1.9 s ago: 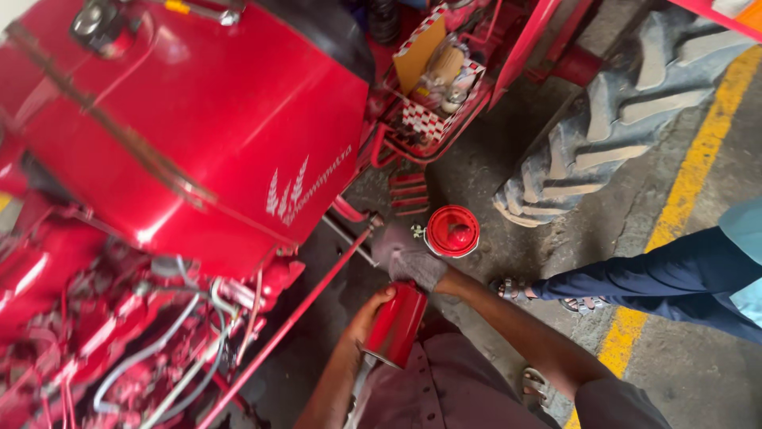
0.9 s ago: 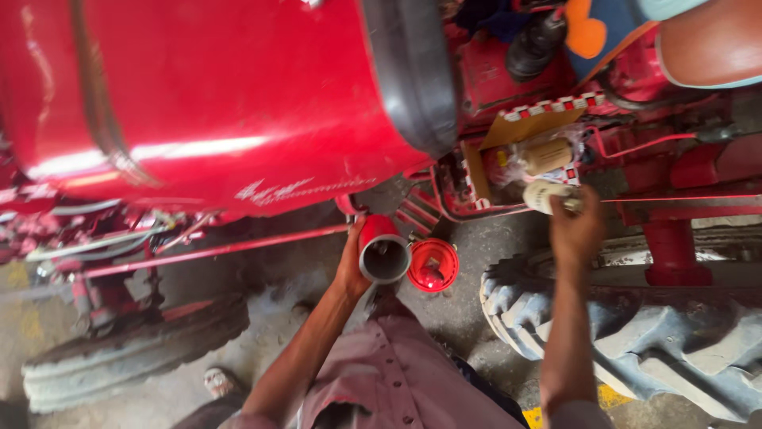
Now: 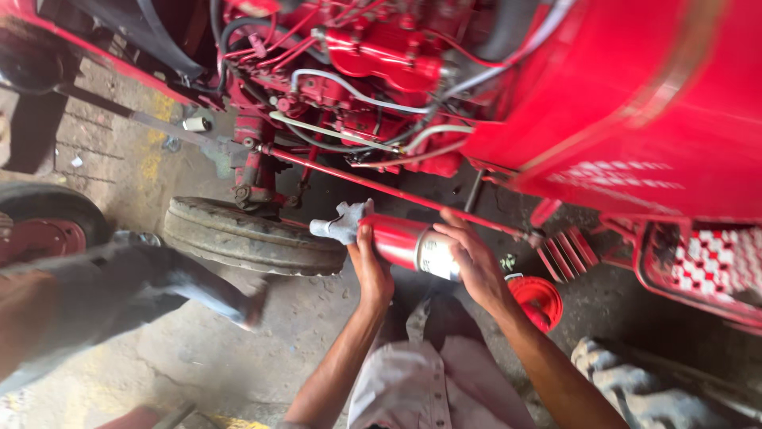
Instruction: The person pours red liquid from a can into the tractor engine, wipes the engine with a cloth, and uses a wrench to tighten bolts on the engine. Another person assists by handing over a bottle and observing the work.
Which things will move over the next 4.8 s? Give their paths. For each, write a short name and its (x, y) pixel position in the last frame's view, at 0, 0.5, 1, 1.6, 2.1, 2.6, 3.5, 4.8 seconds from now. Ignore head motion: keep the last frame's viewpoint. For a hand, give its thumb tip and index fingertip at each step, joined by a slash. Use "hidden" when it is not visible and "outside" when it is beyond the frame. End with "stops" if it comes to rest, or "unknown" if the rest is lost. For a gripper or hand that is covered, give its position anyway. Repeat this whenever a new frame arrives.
red metal filter canister: (394, 242) (375, 202) (385, 176) (397, 197) (541, 233) (450, 194) (347, 90) (406, 25)
white cylindrical filter element: (438, 254) (384, 169) hidden hidden hidden hidden hidden hidden
grey-blue cloth: (343, 223) (337, 177) (353, 167) (348, 191) (639, 105) hidden hidden hidden
left hand: (364, 226)/(356, 212) (349, 199)/(339, 186) (360, 183)/(353, 174) (368, 200)/(356, 191) (453, 144)/(507, 121) (368, 161)/(438, 148) (271, 63)/(304, 61) (360, 8)/(400, 16)
right hand: (451, 245)/(446, 221) (413, 159)/(396, 171) (397, 149)/(383, 155) (426, 140)/(410, 127) (676, 67)/(638, 22) unknown

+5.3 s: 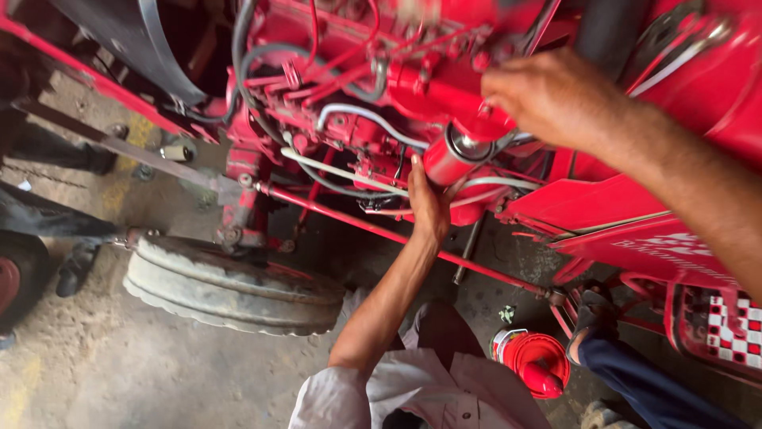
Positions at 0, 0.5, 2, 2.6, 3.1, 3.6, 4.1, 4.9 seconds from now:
red metal filter canister: (454, 155) (451, 148) (459, 137) (455, 150) (456, 159) (455, 162) (452, 165) (460, 162)
white cylindrical filter element: (469, 143) (462, 129) hidden hidden hidden hidden hidden hidden
left hand: (411, 158)/(430, 151) (411, 162)/(433, 150) (423, 142)/(448, 133) (421, 147)/(449, 146) (426, 154)/(450, 151) (426, 159)/(446, 153) (424, 150)/(441, 149) (431, 154)/(454, 149)
right hand: (493, 105)/(495, 99) (491, 94)/(490, 88) (499, 91)/(490, 82) (494, 110)/(485, 102) (501, 118)/(481, 105) (494, 121)/(487, 109) (483, 123)/(496, 110) (493, 124)/(498, 121)

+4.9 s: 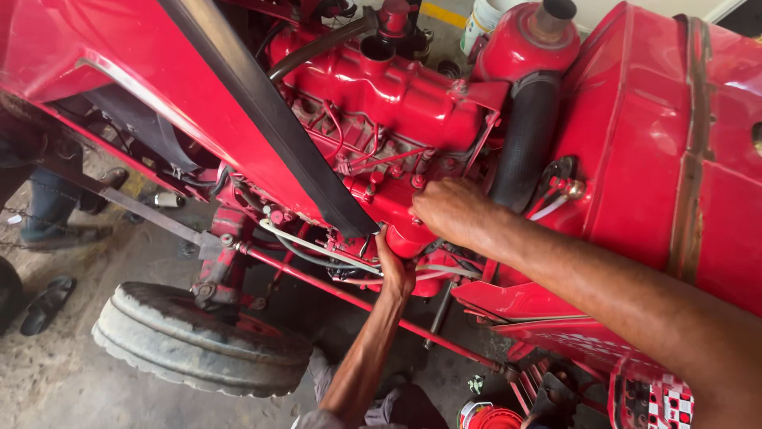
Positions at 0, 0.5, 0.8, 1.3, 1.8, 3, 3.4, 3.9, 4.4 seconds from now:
red metal filter canister: (407, 237) (400, 235) (392, 248) hidden hidden (387, 245) (391, 242) (382, 232) (466, 273)
left hand: (380, 228)/(403, 224) (380, 224)/(406, 220) (383, 222)/(403, 229) (382, 212)/(398, 227) (382, 211)/(393, 218) (376, 220)/(391, 232) (379, 219)/(393, 229) (365, 211)/(385, 226) (403, 301)/(404, 308)
right hand: (420, 215)/(426, 212) (414, 210)/(427, 202) (404, 217)/(421, 210) (414, 209)/(426, 197) (407, 210)/(419, 199) (396, 210)/(415, 207) (395, 210)/(415, 205) (389, 210)/(394, 213) (610, 410)/(587, 401)

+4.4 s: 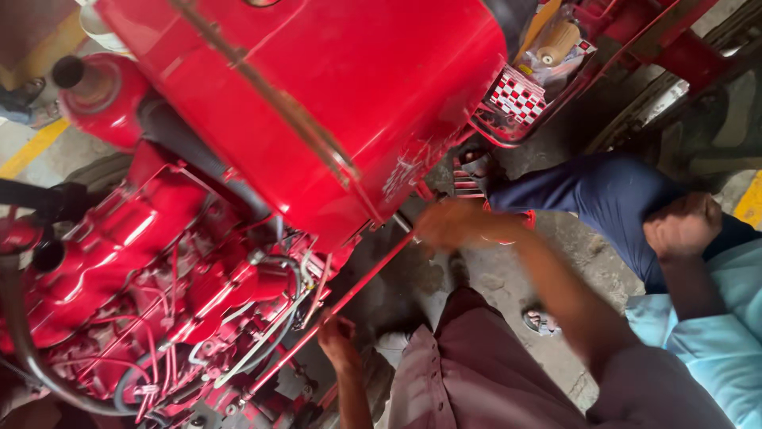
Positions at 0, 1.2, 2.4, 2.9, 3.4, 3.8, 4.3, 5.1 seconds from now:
grey-blue cloth: (222, 66) (222, 66) hidden (405, 24) (488, 116) (577, 216) (651, 256) (551, 254)
red metal filter canister: hidden hidden (498, 253) (449, 276) (408, 232) (463, 221) (535, 206) (547, 313)
left hand: (328, 314)/(336, 315) (556, 201)/(555, 193) (506, 255)/(485, 246) (451, 286)/(427, 259) (410, 251)/(370, 223) (494, 213)/(460, 190) (543, 232)/(516, 200) (554, 313)/(506, 289)
right hand: (433, 226)/(427, 233) (588, 104)/(588, 108) (520, 255)/(503, 248) (398, 7)/outside unknown

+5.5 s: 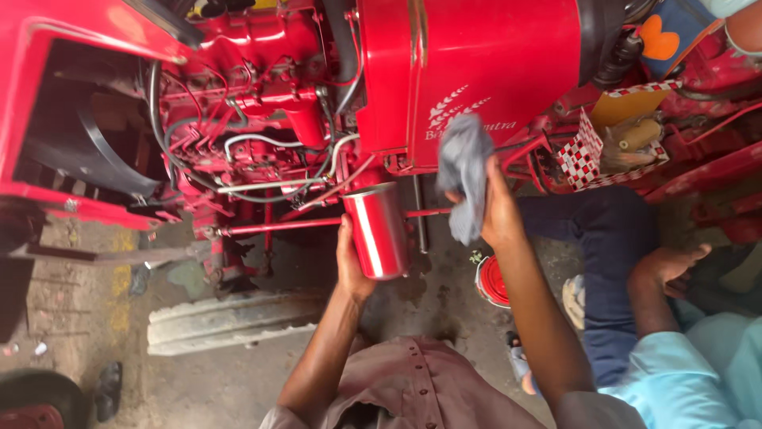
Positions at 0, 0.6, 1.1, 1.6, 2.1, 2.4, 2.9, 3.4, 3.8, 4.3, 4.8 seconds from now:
grey-blue cloth: (466, 170) (325, 220) (358, 236) (390, 201) (414, 182) (353, 206) (356, 253) (405, 210) (395, 226) (410, 233) (436, 261)
red metal filter canister: (376, 231) (325, 224) (334, 209) (360, 215) (379, 208) (346, 142) (350, 176) (338, 208) (338, 189) (345, 179) (340, 205)
left hand: (341, 222)/(390, 208) (314, 210)/(327, 188) (308, 204)/(320, 186) (337, 205)/(349, 180) (363, 198)/(380, 181) (334, 163)/(347, 138) (315, 187)/(364, 169) (309, 215)/(356, 190) (307, 191)/(346, 177) (313, 176)/(354, 165) (329, 229)/(340, 183)
right hand: (483, 165)/(476, 152) (325, 223)/(347, 194) (373, 210)/(377, 189) (380, 192)/(392, 173) (414, 166)/(410, 164) (364, 194)/(387, 167) (402, 190)/(389, 171) (432, 176)/(415, 161) (414, 218)/(411, 199) (400, 212)/(397, 205) (409, 249)/(403, 234)

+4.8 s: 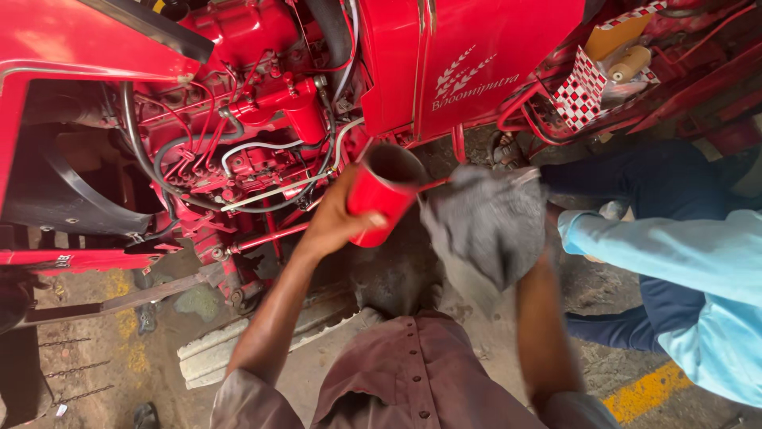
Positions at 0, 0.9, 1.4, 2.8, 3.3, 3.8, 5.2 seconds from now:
grey-blue cloth: (482, 229) (425, 303) (421, 263) (419, 244) (412, 243) (405, 242) (400, 237)
red metal filter canister: (383, 194) (416, 254) (407, 208) (413, 189) (409, 189) (408, 174) (409, 179)
left hand: (382, 220)/(374, 173) (412, 212)/(415, 213) (400, 168)/(411, 176) (394, 156)/(391, 151) (397, 151)/(396, 146) (385, 143)/(390, 136) (387, 152)/(389, 141)
right hand: (454, 223)/(441, 211) (392, 249)/(383, 234) (394, 217)/(391, 201) (403, 176)/(402, 160) (395, 173)/(387, 162) (402, 175)/(395, 166) (391, 182)/(394, 165)

